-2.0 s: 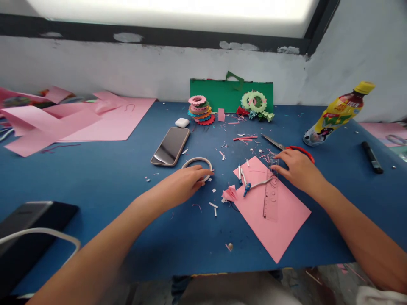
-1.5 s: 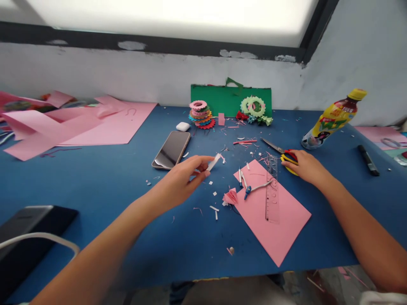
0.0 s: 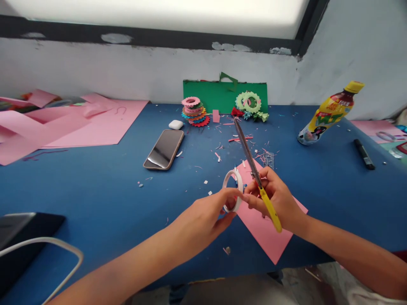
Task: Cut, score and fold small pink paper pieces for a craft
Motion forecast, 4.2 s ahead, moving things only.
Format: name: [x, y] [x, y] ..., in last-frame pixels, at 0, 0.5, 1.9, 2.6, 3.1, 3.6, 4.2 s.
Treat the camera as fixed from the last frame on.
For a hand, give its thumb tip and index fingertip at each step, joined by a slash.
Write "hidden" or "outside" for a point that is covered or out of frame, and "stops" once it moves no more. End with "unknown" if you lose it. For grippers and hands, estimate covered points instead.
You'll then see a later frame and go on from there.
white tape roll: [233, 190] [222, 178] [213, 168] [215, 173] [195, 165] [196, 184] [196, 184]
red and yellow scissors: [258, 180] [265, 172] [264, 172] [261, 174] [272, 159] stops
left hand: [230, 214]/[241, 199] [224, 200]/[220, 188] [215, 189]/[220, 168] [219, 194]/[225, 176] [203, 181]/[211, 166] [227, 190]/[228, 186] [231, 200]/[230, 178]
right hand: [242, 204]/[256, 187] [257, 191]/[270, 171] [265, 177]/[274, 162] [263, 178]/[275, 167] [271, 164]/[282, 155] [261, 172]/[261, 168] [242, 199]/[242, 202]

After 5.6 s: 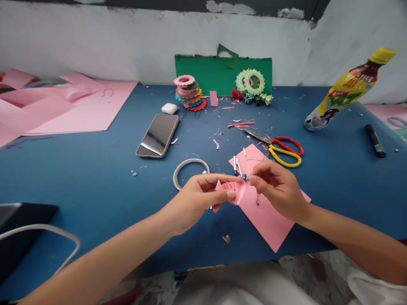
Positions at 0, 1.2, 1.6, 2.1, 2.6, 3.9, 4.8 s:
small pleated pink paper: [232, 191] [236, 197] [238, 197] [238, 200] [239, 203] [237, 198] [236, 192]
left hand: [238, 194]/[242, 183] [245, 204]/[246, 185] [247, 204]/[248, 186] [245, 207]/[247, 188] [247, 208]/[250, 191] [248, 203]/[249, 190] [243, 197]/[234, 179]
right hand: [250, 183]/[252, 180] [249, 192]/[252, 197] [250, 191]/[255, 198] [254, 192]/[253, 197] [253, 196]/[253, 197] [251, 198]/[261, 181] [248, 197]/[259, 186]

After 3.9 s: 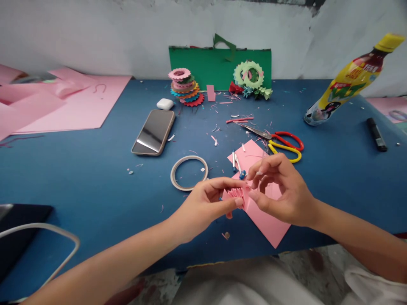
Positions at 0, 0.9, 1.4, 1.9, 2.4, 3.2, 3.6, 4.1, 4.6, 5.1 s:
left hand: [247, 201]/[249, 187] [242, 194]/[232, 176] [238, 188]/[238, 179] [235, 190]/[238, 182] [238, 190]/[241, 185] [235, 186]/[238, 181] [234, 182]/[236, 176] [231, 180]/[234, 176] [235, 189]/[237, 181] [237, 190]/[239, 189]
right hand: [251, 195]/[261, 178] [247, 194]/[258, 183] [241, 214]/[255, 203] [244, 198]/[251, 194] [244, 194]/[241, 192] [245, 199]/[236, 188] [245, 199]/[234, 182] [243, 203]/[234, 181] [249, 192]/[237, 185] [244, 196]/[242, 191]

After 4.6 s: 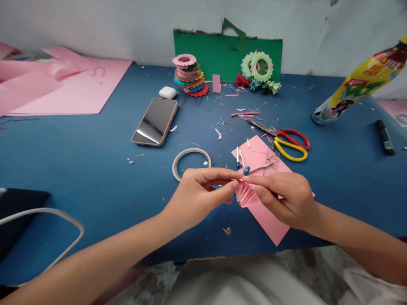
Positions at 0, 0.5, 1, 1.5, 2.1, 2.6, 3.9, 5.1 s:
small pleated pink paper: [244, 192] [246, 196] [245, 196] [246, 196] [242, 189] [244, 190] [237, 198] [243, 212]
blue and silver drawing compass: [247, 168] [247, 168] [247, 168] [247, 168] [247, 168] [247, 168] [250, 157] [307, 197]
left hand: [242, 185]/[243, 177] [243, 186]/[245, 185] [242, 182]/[244, 181] [242, 181]/[243, 179] [239, 178]/[240, 176] [237, 178]/[239, 176] [230, 191]/[245, 188] [235, 197]/[246, 192]
right hand: [256, 189]/[243, 181] [250, 193]/[248, 187] [247, 192]/[247, 189] [248, 191]/[245, 186] [246, 197]/[241, 176] [252, 192]/[242, 168] [266, 165]/[266, 166] [265, 199]/[266, 214]

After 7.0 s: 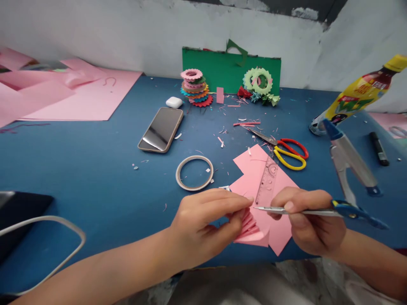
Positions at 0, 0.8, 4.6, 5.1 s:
blue and silver drawing compass: hidden hidden [345, 210] [339, 219]
left hand: [240, 210]/[261, 207] [241, 211]/[258, 208] [239, 208]/[251, 208] [238, 207]/[252, 205]

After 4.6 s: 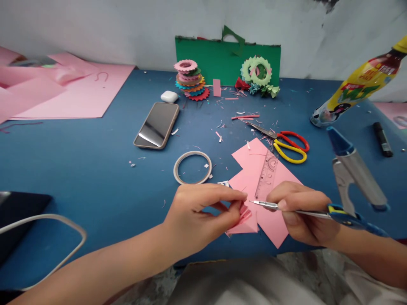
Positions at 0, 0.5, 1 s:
blue and silver drawing compass: [348, 203] [342, 213] [335, 231]
right hand: [280, 216]/[288, 220] [275, 216]/[285, 231] [277, 220]/[270, 222]

